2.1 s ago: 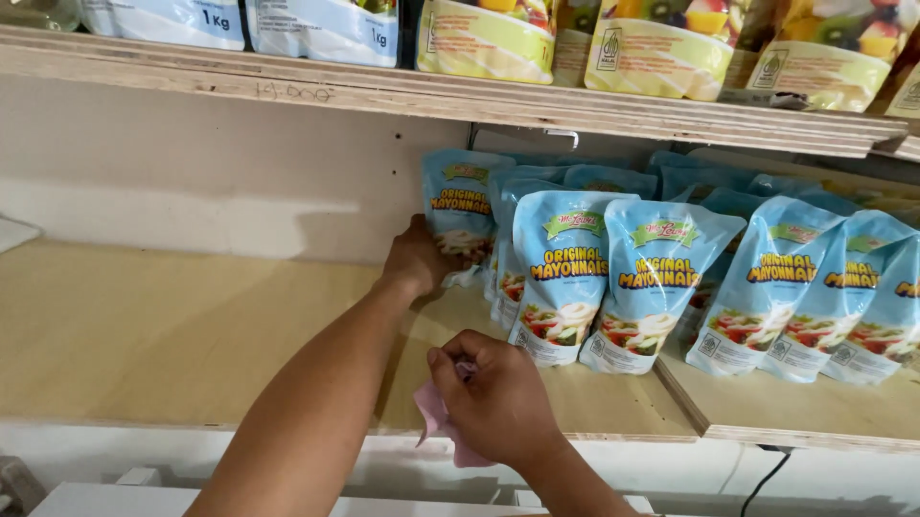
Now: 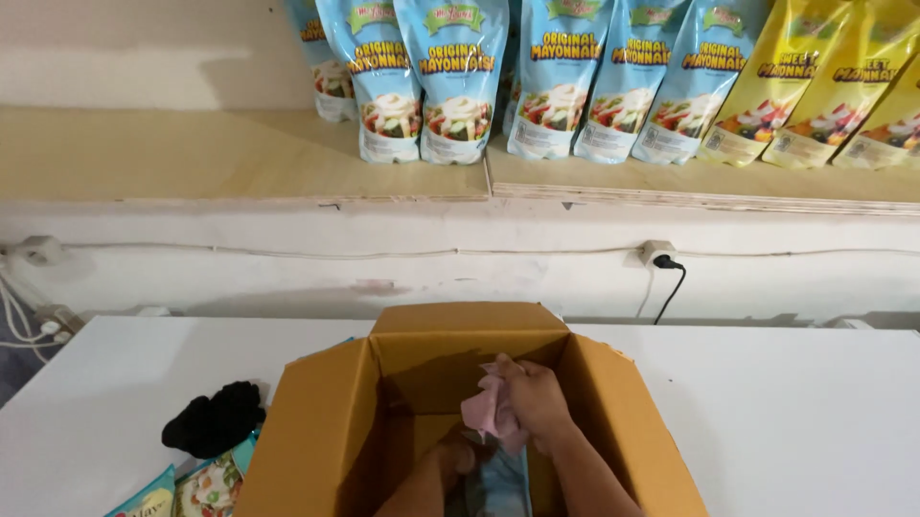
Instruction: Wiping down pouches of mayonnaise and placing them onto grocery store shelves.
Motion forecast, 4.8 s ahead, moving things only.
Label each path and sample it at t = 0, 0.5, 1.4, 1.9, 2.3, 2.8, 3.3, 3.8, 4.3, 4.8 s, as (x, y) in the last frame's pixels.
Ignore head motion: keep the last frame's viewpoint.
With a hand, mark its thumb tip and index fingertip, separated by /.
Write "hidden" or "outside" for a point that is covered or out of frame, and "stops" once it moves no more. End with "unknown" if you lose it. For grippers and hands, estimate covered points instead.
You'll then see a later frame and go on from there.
pink cloth: (489, 408) (470, 384) (462, 354) (435, 361) (503, 330) (444, 353) (487, 361) (463, 353) (495, 314) (511, 285)
blue mayonnaise pouch: hidden (513, 467) (492, 418) (474, 429) (485, 413) (468, 407) (398, 285) (455, 335) (479, 384) (487, 376)
right hand: (495, 363)/(490, 376) (479, 354)/(467, 345) (481, 341)/(490, 348) (470, 355)/(460, 312) (521, 335)/(513, 300) (481, 355)/(469, 306) (498, 353)/(474, 340) (474, 364)/(457, 328) (524, 321)/(520, 280) (544, 295)/(524, 262)

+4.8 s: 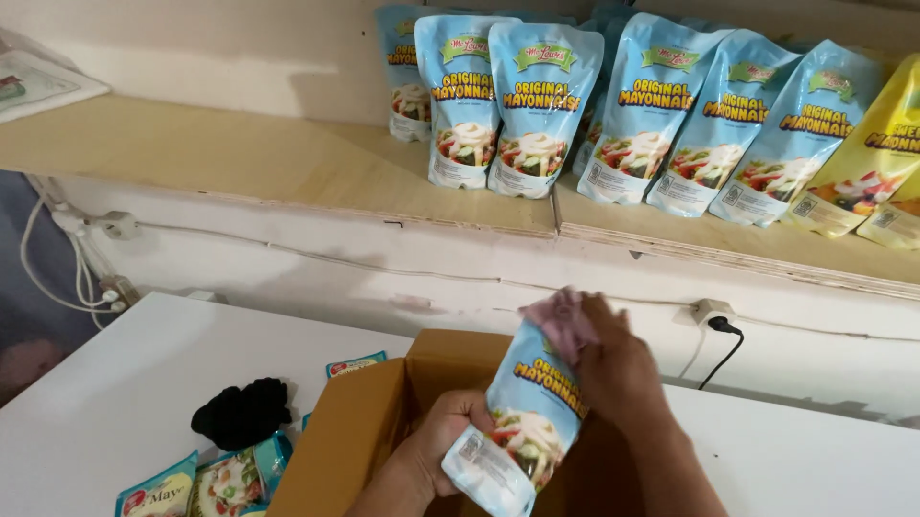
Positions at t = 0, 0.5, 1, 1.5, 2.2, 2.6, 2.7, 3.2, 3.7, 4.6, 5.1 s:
pink cloth: (562, 322) (538, 350) (471, 460) (595, 334) (537, 386) (556, 329) (499, 368) (533, 348) (535, 396) (551, 494) (556, 341)
blue mayonnaise pouch: (523, 412) (502, 391) (501, 389) (541, 432) (510, 393) (510, 405) (502, 431) (512, 434) (485, 419) (508, 399) (524, 412)
left hand: (488, 419)/(541, 426) (471, 384)/(513, 376) (475, 387)/(511, 390) (506, 439)/(568, 439) (481, 394)/(526, 381) (478, 363)/(530, 372) (463, 354)/(517, 351) (480, 361)/(536, 373) (442, 360)/(482, 358) (491, 368)/(515, 369) (519, 453)/(546, 436)
right hand: (596, 338)/(579, 300) (533, 427)/(509, 391) (477, 473)/(462, 437) (599, 341)/(589, 309) (549, 396)/(551, 376) (538, 357)/(546, 319) (507, 387)/(511, 334) (540, 368)/(536, 336) (557, 402)/(529, 401) (558, 388)/(520, 407) (567, 324)/(557, 324)

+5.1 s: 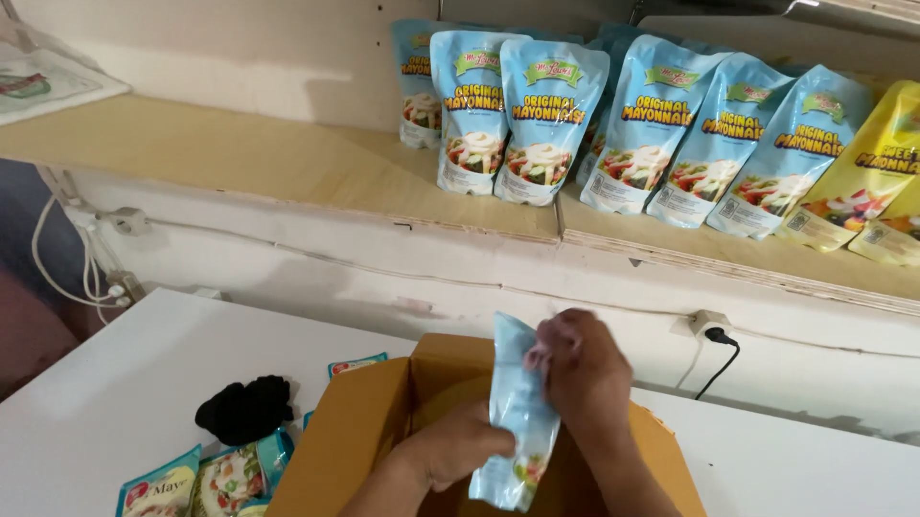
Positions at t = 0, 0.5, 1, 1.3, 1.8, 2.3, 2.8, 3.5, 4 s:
pink cloth: (551, 343) (508, 407) (495, 441) (519, 436) (407, 307) (391, 229) (355, 157) hidden hidden
blue mayonnaise pouch: (519, 412) (491, 390) (431, 373) (439, 364) (341, 305) (285, 210) (335, 80) (410, 81) (407, 89)
left hand: (513, 451)/(540, 435) (471, 379)/(518, 394) (457, 378)/(440, 361) (466, 379)/(411, 327) (317, 290)/(294, 260) (253, 139)/(268, 146) outside (369, 7)/(375, 17) (418, 134)/(372, 79)
right hand: (561, 327)/(551, 326) (497, 450)/(496, 423) (508, 439)/(497, 437) (540, 372)/(532, 397) (364, 258)/(369, 291) (351, 157)/(376, 175) (366, 100)/(389, 82) (348, 177)/(359, 181) (348, 176)/(356, 181)

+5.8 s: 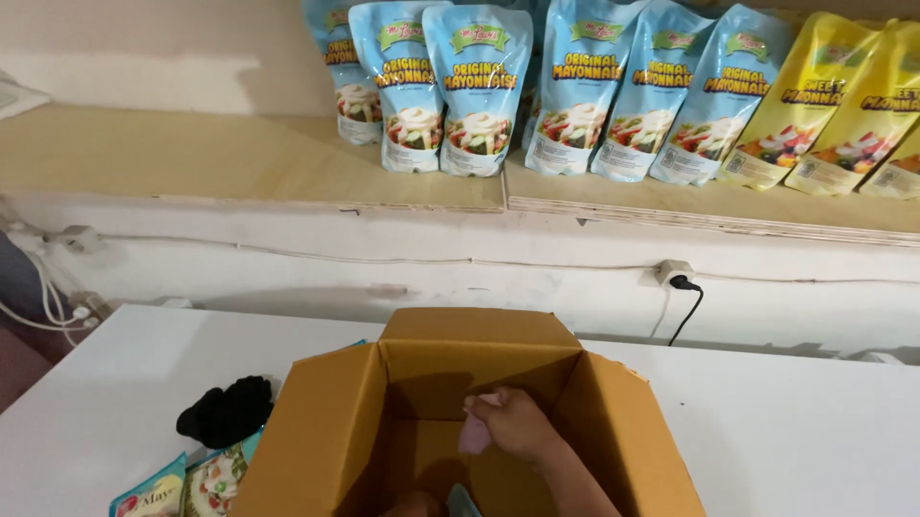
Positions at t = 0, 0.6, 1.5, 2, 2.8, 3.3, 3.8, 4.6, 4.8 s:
pink cloth: (477, 427) (549, 351) (523, 336) (485, 363) (486, 338) (472, 345) (441, 368) (439, 405) (396, 337)
blue mayonnaise pouch: hidden (507, 417) (487, 416) (407, 326) (464, 376) (465, 399) (418, 347) (330, 334) (339, 334)
right hand: (470, 400)/(471, 410) (545, 335)/(540, 348) (530, 331)/(528, 315) (484, 386)/(466, 355) (479, 351)/(467, 322) (471, 358)/(469, 319) (457, 394)/(447, 343) (451, 340)/(448, 324) (383, 241)/(384, 264)

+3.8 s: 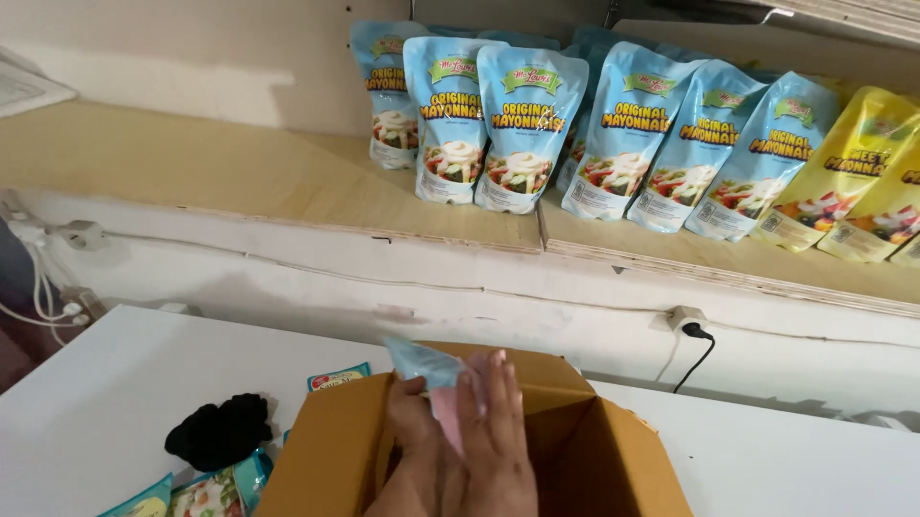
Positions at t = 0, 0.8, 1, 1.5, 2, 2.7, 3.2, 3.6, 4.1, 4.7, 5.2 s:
pink cloth: (457, 406) (451, 445) (414, 371) (367, 290) (372, 186) (410, 224) (402, 217) (396, 221) (392, 220) (475, 442) outside
blue mayonnaise pouch: (428, 376) (335, 362) (341, 364) (281, 307) (272, 151) (364, 93) (372, 101) (381, 100) (386, 115) stops
left hand: (425, 375)/(449, 361) (332, 353)/(326, 289) (355, 372)/(351, 292) (281, 248)/(309, 258) (258, 56)/(281, 72) (338, 17)/(347, 23) (387, 162)/(333, 110) (380, 165)/(352, 122) (362, 229)/(358, 218) (415, 398)/(417, 396) outside
right hand: (472, 436)/(465, 380) (469, 377)/(465, 358) (410, 270)/(405, 291) (332, 229)/(346, 233) (342, 58)/(360, 92) (387, 221)/(403, 225) (377, 204)/(393, 214) (373, 216)/(398, 219) (373, 215)/(391, 220) (486, 405)/(484, 393) (532, 503)/(535, 497)

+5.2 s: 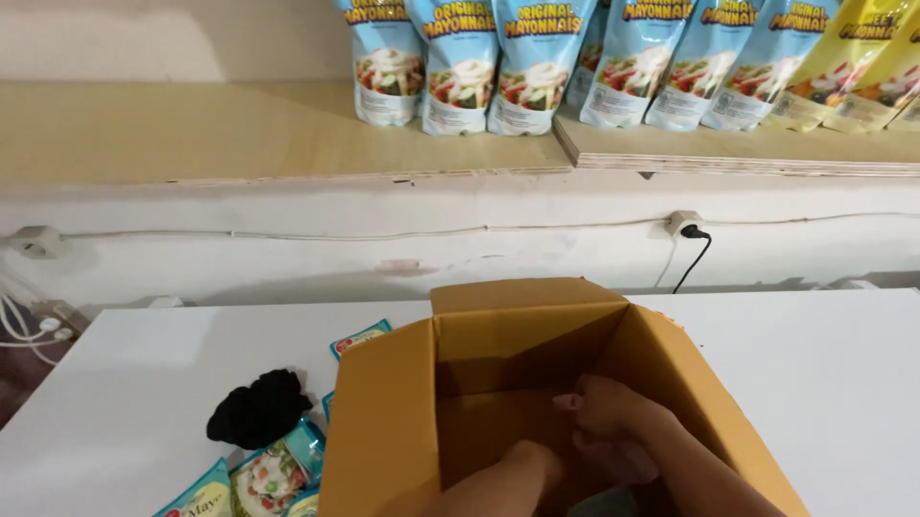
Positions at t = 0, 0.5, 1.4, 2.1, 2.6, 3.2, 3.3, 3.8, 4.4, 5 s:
pink cloth: (611, 448) (571, 409) (565, 305) (618, 308) (599, 300) (604, 309) (637, 296) (571, 291) (527, 330) (527, 329)
blue mayonnaise pouch: (604, 504) (599, 493) (559, 368) (546, 342) (565, 339) (550, 346) (545, 350) (546, 365) (489, 309) (454, 296)
left hand: (566, 465)/(550, 440) (541, 456)/(532, 440) (537, 328)/(540, 333) (519, 300)/(557, 295) (537, 325)/(552, 289) (550, 327)/(554, 317) (551, 333)/(554, 325) (543, 324)/(546, 345) (435, 308)/(479, 293) (399, 308)/(432, 274)
right hand: (576, 407)/(575, 402) (557, 390)/(551, 384) (583, 302)/(574, 292) (606, 303)/(616, 293) (597, 298)/(568, 276) (593, 294)/(567, 300) (621, 293)/(601, 291) (585, 294)/(578, 260) (550, 330)/(535, 313) (532, 349)/(517, 322)

